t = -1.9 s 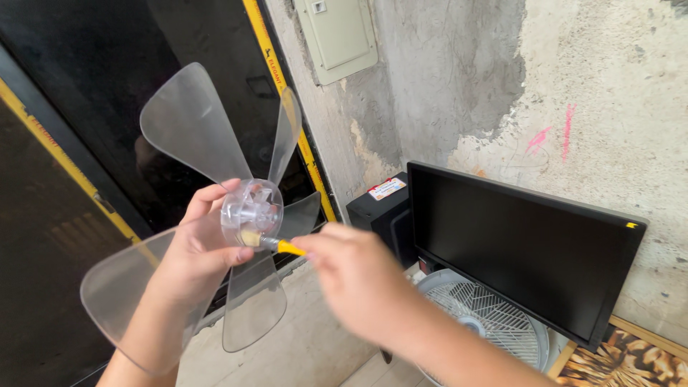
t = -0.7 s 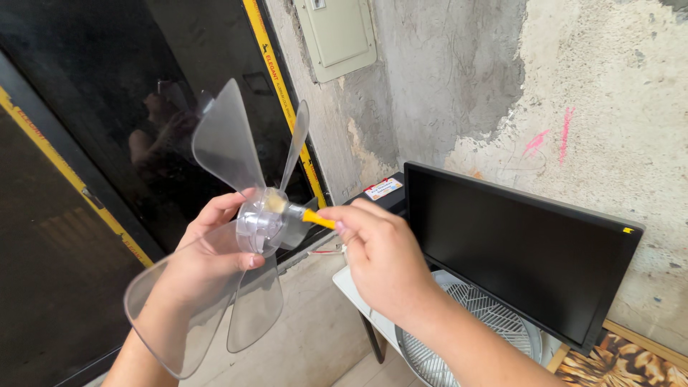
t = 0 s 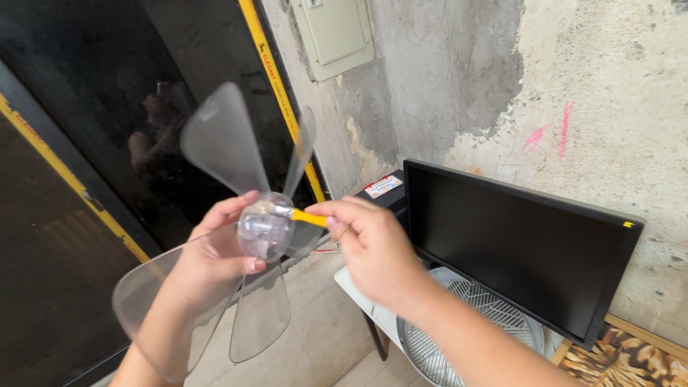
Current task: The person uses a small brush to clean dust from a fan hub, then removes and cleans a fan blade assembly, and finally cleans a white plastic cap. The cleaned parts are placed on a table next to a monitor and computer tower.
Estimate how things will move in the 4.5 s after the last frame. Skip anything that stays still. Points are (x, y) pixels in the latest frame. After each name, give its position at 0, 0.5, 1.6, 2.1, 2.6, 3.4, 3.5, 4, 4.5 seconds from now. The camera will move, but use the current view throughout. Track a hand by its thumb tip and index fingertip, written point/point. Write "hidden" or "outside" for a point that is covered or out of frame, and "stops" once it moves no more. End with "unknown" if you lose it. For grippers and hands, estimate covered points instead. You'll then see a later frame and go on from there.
clear plastic fan blade assembly: (265, 227) (274, 245) (271, 235) (267, 234) (285, 230) (281, 234) (278, 238) (275, 233) (270, 236)
small yellow-handled brush: (300, 216) (303, 230) (308, 238) (307, 238) (295, 218) (300, 222) (291, 232) (330, 208) (315, 226)
left hand: (263, 268)/(255, 197) (263, 284)/(273, 212) (261, 275)/(269, 201) (257, 265)/(260, 195) (276, 253)/(279, 194) (273, 262)/(274, 198) (271, 268)/(274, 199) (245, 252)/(267, 191) (233, 252)/(264, 192)
right hand: (334, 225)/(311, 217) (355, 216)/(318, 219) (338, 242)/(318, 239) (334, 248)/(318, 241) (302, 254)/(299, 241) (316, 228)/(312, 226) (310, 233)/(305, 229) (354, 207)/(346, 208) (335, 237)/(326, 228)

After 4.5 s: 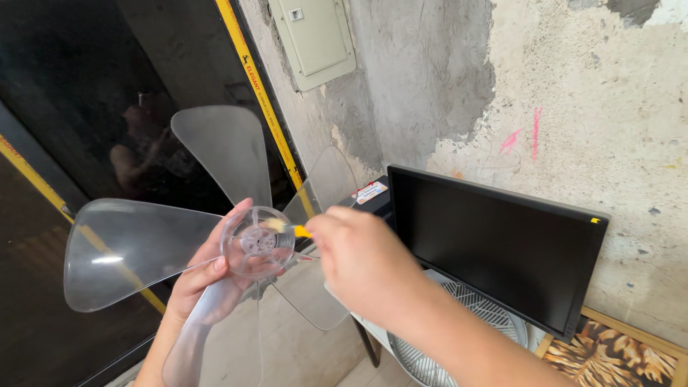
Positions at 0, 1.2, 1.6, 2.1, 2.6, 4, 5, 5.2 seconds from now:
clear plastic fan blade assembly: (258, 243) (262, 241) (258, 238) (259, 236) (262, 238) (278, 260) (309, 273) (309, 267)
small yellow-handled brush: (300, 231) (289, 238) (296, 265) (289, 267) (294, 273) (343, 216) (300, 264) (307, 275)
left hand: (221, 260)/(251, 201) (252, 267)/(253, 203) (250, 267)/(247, 200) (242, 263)/(244, 199) (225, 260)/(247, 201) (256, 287)/(267, 223) (313, 298)/(305, 248) (314, 292)/(302, 240)
right hand: (320, 241)/(311, 233) (318, 240)/(308, 234) (321, 264)/(308, 261) (322, 275)/(304, 262) (327, 281)/(302, 263) (375, 234)/(365, 221) (347, 276)/(327, 263) (345, 290)/(326, 278)

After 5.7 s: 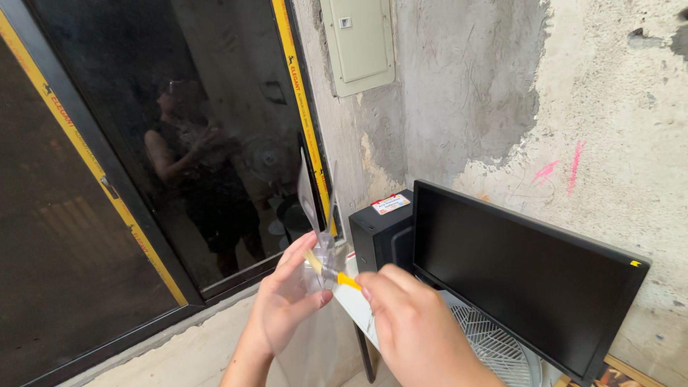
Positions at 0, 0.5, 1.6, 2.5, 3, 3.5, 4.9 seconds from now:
clear plastic fan blade assembly: (319, 271) (309, 261) (295, 258) (294, 277) (300, 282) (301, 305) (313, 325)
small yellow-handled brush: (343, 279) (345, 294) (379, 258) (360, 289) (372, 250) (375, 285) (377, 231)
left hand: (326, 298)/(317, 240) (307, 288)/(302, 233) (255, 260)/(274, 228) (254, 258)/(286, 228) (270, 265)/(300, 239) (275, 268)/(310, 243) (281, 290)/(325, 273)
right hand: (372, 300)/(362, 283) (379, 316)/(362, 298) (407, 279)/(395, 266) (397, 286)/(383, 283) (402, 266)/(386, 252) (403, 284)/(388, 280) (416, 255)/(393, 240)

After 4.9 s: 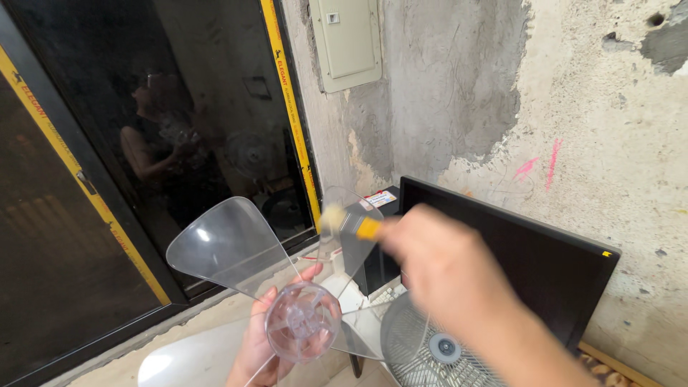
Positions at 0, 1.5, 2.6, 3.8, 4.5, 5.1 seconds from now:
clear plastic fan blade assembly: (303, 321) (278, 282) (246, 273) (253, 270) (229, 274) (218, 272)
small yellow-handled brush: (368, 228) (354, 275) (405, 238) (369, 270) (317, 319) (347, 285)
left hand: (271, 286)/(315, 270) (246, 260)/(271, 234) (214, 259)/(239, 224) (226, 283)/(225, 246) (195, 292)/(192, 252) (194, 283)/(178, 257)
right hand: (406, 251)/(384, 237) (382, 297)/(370, 279) (423, 255)/(414, 246) (391, 276)/(383, 270) (347, 331)/(340, 316) (376, 300)/(366, 283)

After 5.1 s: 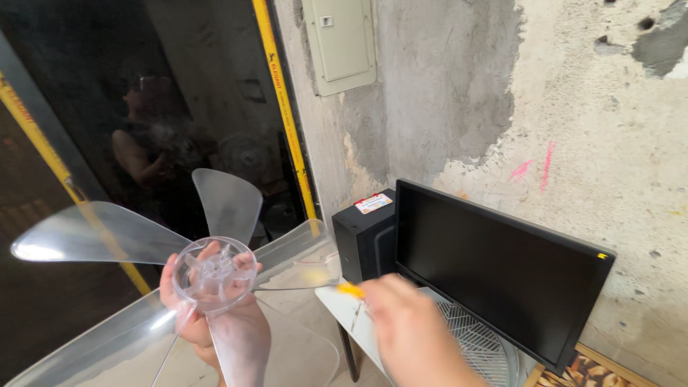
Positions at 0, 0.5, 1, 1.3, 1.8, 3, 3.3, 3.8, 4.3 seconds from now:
clear plastic fan blade assembly: (215, 275) (222, 271) (278, 272) (295, 283) (296, 286) (273, 285) (280, 286) (275, 293) (289, 289)
small yellow-handled brush: (346, 288) (361, 279) (332, 269) (362, 228) (343, 222) (322, 264) (330, 257) (338, 242) (323, 279)
left hand: (191, 287)/(175, 261) (198, 298)/(188, 259) (247, 267)/(261, 274) (266, 277)/(276, 295) (270, 279)/(279, 299) (293, 275)/(254, 272) (303, 277)/(263, 269) (299, 280)/(260, 276) (320, 284)/(273, 273)
right hand: (376, 304)/(365, 286) (386, 297)/(376, 280) (357, 301)/(345, 279) (387, 265)/(377, 239) (376, 274)/(362, 242) (350, 290)/(336, 263) (350, 288)/(340, 266) (361, 282)/(349, 249) (342, 293)/(337, 278)

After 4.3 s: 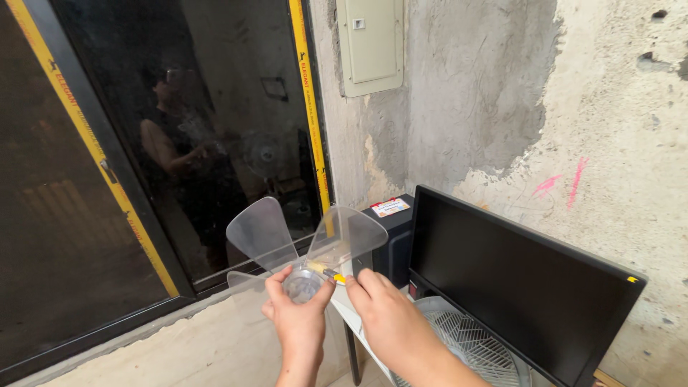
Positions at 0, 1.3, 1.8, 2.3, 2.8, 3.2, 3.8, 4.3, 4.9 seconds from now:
clear plastic fan blade assembly: (302, 286) (325, 280) (331, 281) (331, 276) (328, 270) (349, 281) (350, 287) (360, 284) (357, 287)
small yellow-handled brush: (339, 278) (380, 221) (386, 216) (401, 231) (386, 274) (370, 261) (373, 229) (337, 234) (363, 211)
left hand: (333, 283)/(287, 268) (350, 303)/(340, 260) (353, 310)/(355, 269) (350, 306)/(355, 264) (339, 298)/(355, 264) (353, 313)/(375, 281) (357, 318)/(381, 286) (365, 321)/(390, 294) (360, 321)/(386, 293)
right hand: (357, 294)/(353, 278) (402, 256)/(391, 233) (414, 251)/(400, 224) (418, 261)/(407, 244) (412, 285)/(400, 270) (395, 288)/(383, 265) (407, 248)/(390, 237) (367, 263)/(351, 233) (391, 232)/(378, 216)

